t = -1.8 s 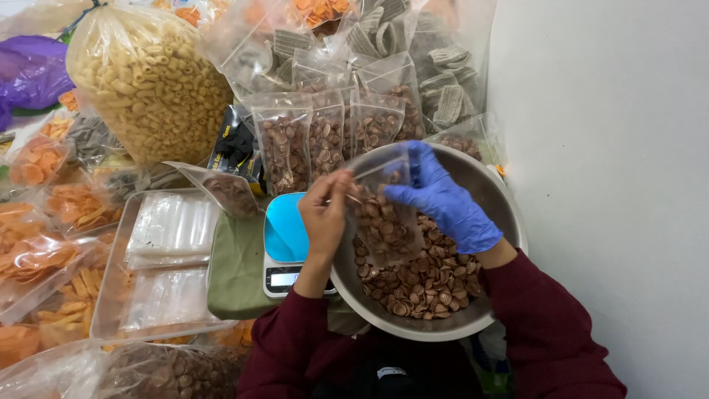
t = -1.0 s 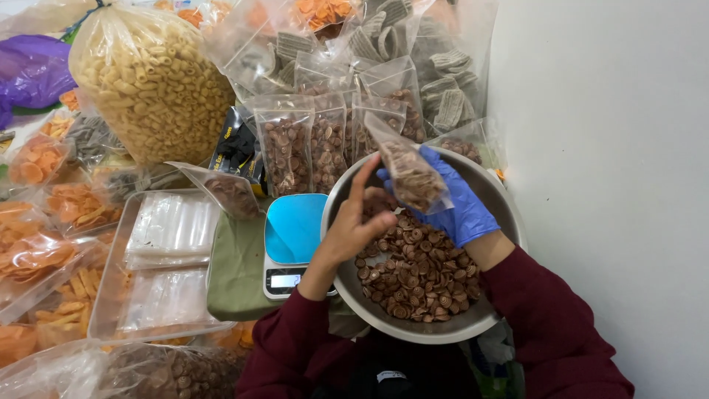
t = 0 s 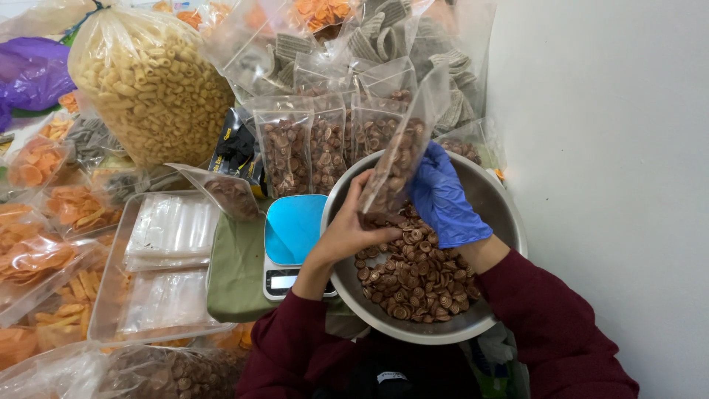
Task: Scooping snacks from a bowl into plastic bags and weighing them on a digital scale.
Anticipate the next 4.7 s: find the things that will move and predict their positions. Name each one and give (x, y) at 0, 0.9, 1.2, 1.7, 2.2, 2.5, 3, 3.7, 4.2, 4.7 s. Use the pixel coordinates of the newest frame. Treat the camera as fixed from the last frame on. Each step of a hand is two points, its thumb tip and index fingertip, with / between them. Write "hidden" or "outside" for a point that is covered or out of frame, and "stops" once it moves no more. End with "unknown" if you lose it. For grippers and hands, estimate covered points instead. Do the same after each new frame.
clear zip bag filled with brown snacks: (403, 150) (362, 168) (381, 152) (389, 162) (390, 152) (384, 156) (410, 163) (345, 153) (278, 85) (378, 82)
left hand: (407, 236)/(385, 169) (340, 177)/(348, 157) (361, 190)/(369, 187) (385, 203)/(387, 204) (367, 184)/(366, 181) (359, 183)/(363, 174) (376, 199)/(367, 171) (363, 189)/(337, 155) (321, 131)/(284, 100) (394, 117)/(377, 93)
right hand: (410, 164)/(422, 143) (401, 165)/(385, 156) (406, 161)/(409, 149) (407, 159)/(406, 153) (412, 150)/(413, 144) (397, 164)/(410, 140) (437, 144)/(447, 128) (387, 182)/(382, 139) (405, 155)/(405, 136) (384, 199)/(383, 188)

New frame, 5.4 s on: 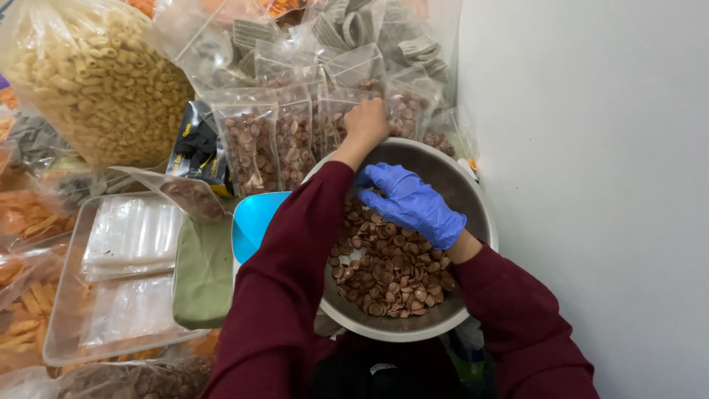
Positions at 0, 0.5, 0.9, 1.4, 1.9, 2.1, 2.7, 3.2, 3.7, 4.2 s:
empty clear zip bag: hidden hidden hidden (91, 299) (90, 293) (93, 292) (85, 277) (230, 200) (322, 197) (322, 179)
left hand: (395, 128)/(378, 117) (308, 180)/(311, 171) (161, 251)/(159, 248) (133, 300)/(85, 323) (124, 297)/(79, 317) (120, 299)/(85, 317) (78, 295)/(42, 348) (203, 229)/(180, 241) (351, 220)/(325, 170) (374, 218)/(388, 135)
right hand: (361, 198)/(363, 190) (352, 203)/(353, 195) (336, 221)/(333, 205) (325, 229)/(324, 216) (326, 231)/(323, 217) (325, 234)/(323, 219) (319, 234)/(320, 220) (341, 194)/(342, 188) (362, 165)/(363, 144) (352, 172)/(348, 168)

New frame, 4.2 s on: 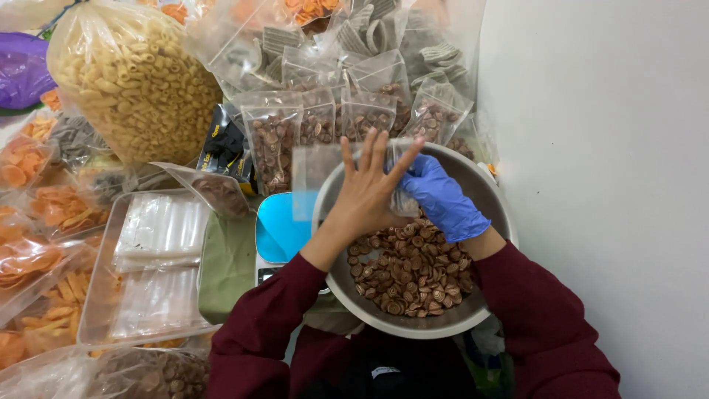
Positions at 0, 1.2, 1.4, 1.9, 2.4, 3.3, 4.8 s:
empty clear zip bag: (354, 181) (335, 198) (334, 200) (333, 199) (338, 196) stops
left hand: (403, 220)/(420, 139) (393, 224)/(397, 152) (392, 227)/(396, 157) (391, 221)/(393, 155) (398, 212)/(392, 151) (398, 210)/(390, 156) (397, 216)/(393, 162)
right hand: (384, 174)/(379, 170) (378, 186)/(378, 187) (376, 188)/(382, 181) (370, 186)/(374, 175) (395, 183)/(384, 159) (386, 168)/(389, 151) (378, 181)/(380, 174)

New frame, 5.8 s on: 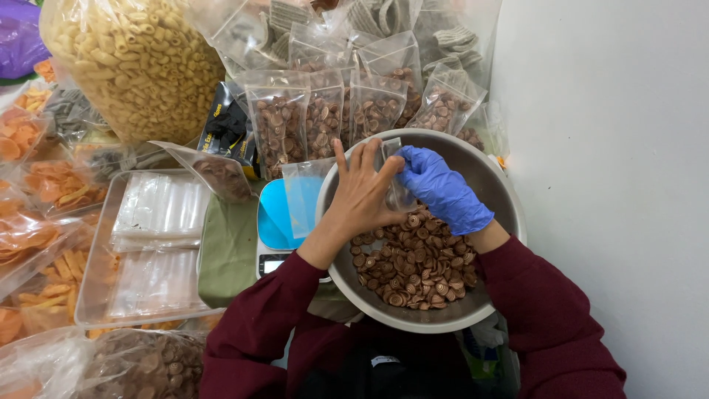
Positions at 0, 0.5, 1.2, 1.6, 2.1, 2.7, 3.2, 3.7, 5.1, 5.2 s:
empty clear zip bag: (346, 186) (347, 189) (354, 141) (344, 163) (343, 155) (342, 164) (345, 158) (347, 150) (345, 177) (345, 177)
left hand: (402, 211)/(399, 167) (405, 212)/(404, 162) (413, 192)/(389, 171) (394, 196)/(381, 200) (385, 181)/(378, 192) (388, 182)/(377, 194) (387, 178)/(374, 190) (385, 175)/(372, 187) (395, 193)/(380, 205) (396, 193)/(380, 206)
right hand: (398, 172)/(389, 165) (385, 177)/(384, 160) (392, 164)/(401, 153) (382, 187)/(379, 166) (387, 176)/(382, 169) (387, 183)/(384, 180) (387, 182)/(390, 185) (390, 175)/(392, 179) (381, 172)/(380, 149) (382, 169)/(381, 148)

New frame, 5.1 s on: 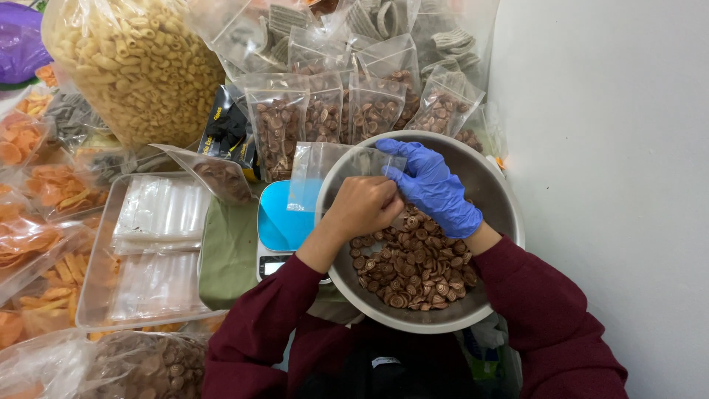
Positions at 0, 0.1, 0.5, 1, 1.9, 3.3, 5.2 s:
empty clear zip bag: (346, 177) (346, 178) (346, 178) (348, 181) (329, 173) (355, 151) (352, 181)
left hand: (396, 193)/(381, 206) (397, 193)/(380, 206) (399, 192)/(381, 206) (400, 192)/(382, 206) (368, 162)/(366, 187) (402, 189)/(387, 147) (402, 204)/(436, 185)
right hand: (382, 172)/(380, 149) (383, 169)/(382, 148) (385, 166)/(383, 149) (383, 160)/(380, 148) (375, 174)/(381, 164) (379, 187)/(397, 180) (432, 186)/(418, 189)

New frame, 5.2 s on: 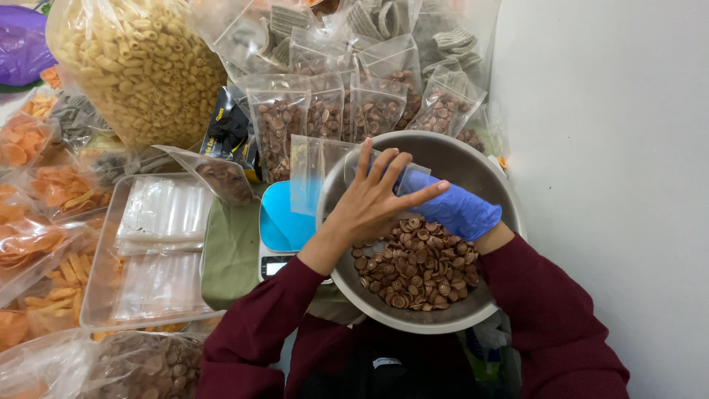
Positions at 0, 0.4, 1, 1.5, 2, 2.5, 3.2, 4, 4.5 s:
empty clear zip bag: (357, 181) (359, 183) (360, 172) (370, 186) (387, 192) (389, 200) (391, 201) (395, 194) (398, 193)
left hand: (407, 203)/(440, 185) (416, 212)/(450, 197) (409, 202)/(462, 207) (396, 201)/(444, 189) (434, 218)/(477, 233) (442, 211)/(488, 243) (438, 210)/(488, 246) (432, 206)/(486, 238) (429, 208)/(483, 238)
right hand: (437, 185)/(422, 189) (428, 198)/(421, 186) (417, 214)/(409, 186) (435, 190)/(419, 187) (432, 195)/(418, 189) (452, 234)/(438, 223) (453, 250)/(439, 238) (450, 250)/(437, 242) (414, 187)/(399, 182)

